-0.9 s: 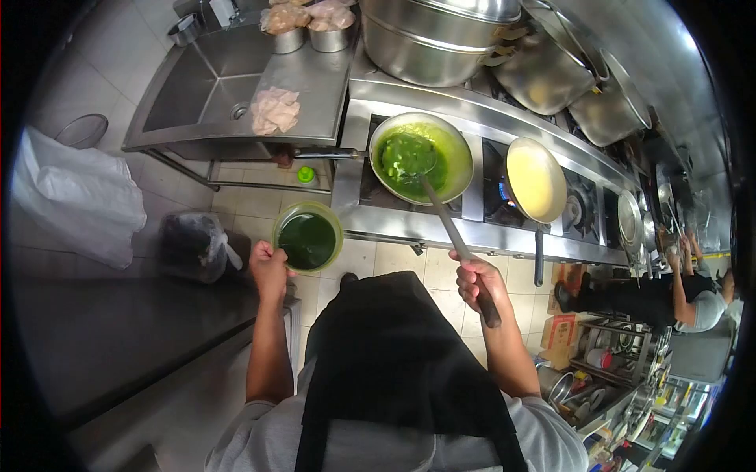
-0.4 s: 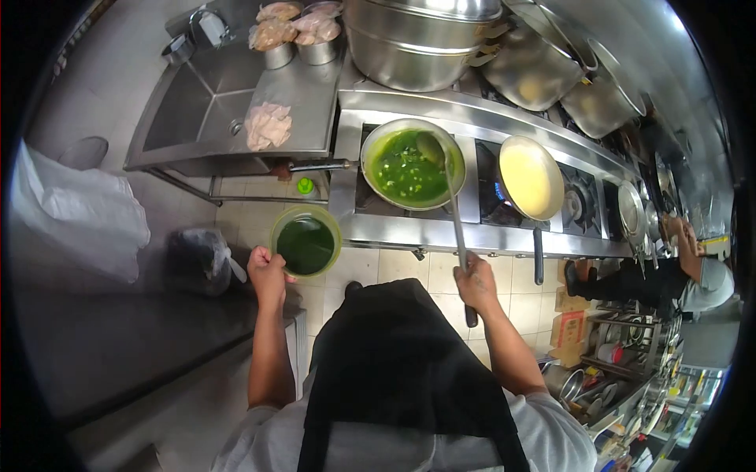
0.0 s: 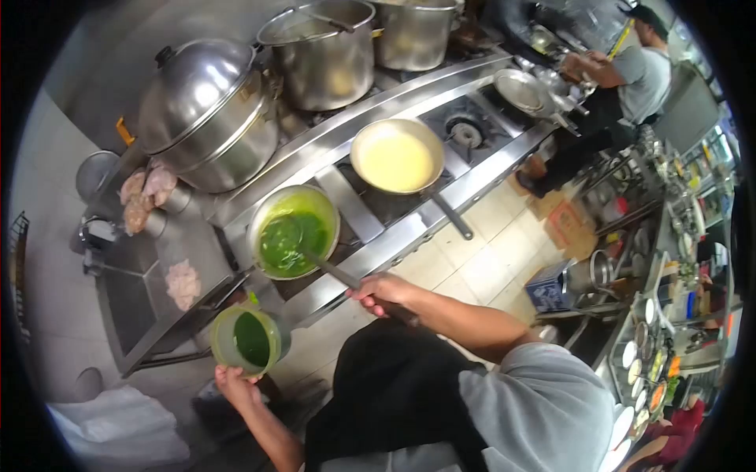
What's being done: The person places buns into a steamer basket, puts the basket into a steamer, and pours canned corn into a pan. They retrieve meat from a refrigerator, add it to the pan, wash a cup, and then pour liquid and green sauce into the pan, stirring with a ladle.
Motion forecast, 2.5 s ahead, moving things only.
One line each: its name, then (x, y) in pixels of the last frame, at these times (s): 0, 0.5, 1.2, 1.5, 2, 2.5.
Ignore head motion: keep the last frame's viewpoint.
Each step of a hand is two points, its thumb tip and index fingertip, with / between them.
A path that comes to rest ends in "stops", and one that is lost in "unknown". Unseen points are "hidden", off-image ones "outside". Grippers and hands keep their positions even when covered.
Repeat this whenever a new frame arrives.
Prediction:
plastic jug of green sauce: (249, 339) (226, 313) (291, 258) (430, 282) (587, 427) (591, 449)
long metal ladle: (337, 273) (330, 253) (314, 302) hidden hidden hidden
left hand: (237, 365)/(230, 356) (209, 337)/(203, 334) (250, 263)/(249, 236) (401, 287)/(405, 253) (589, 415)/(595, 411) (594, 437)/(599, 434)
right hand: (355, 290)/(350, 291) (362, 293)/(368, 285) (344, 313)/(349, 308) (505, 370)/(498, 368) (589, 459)/(597, 469) (587, 456)/(602, 457)

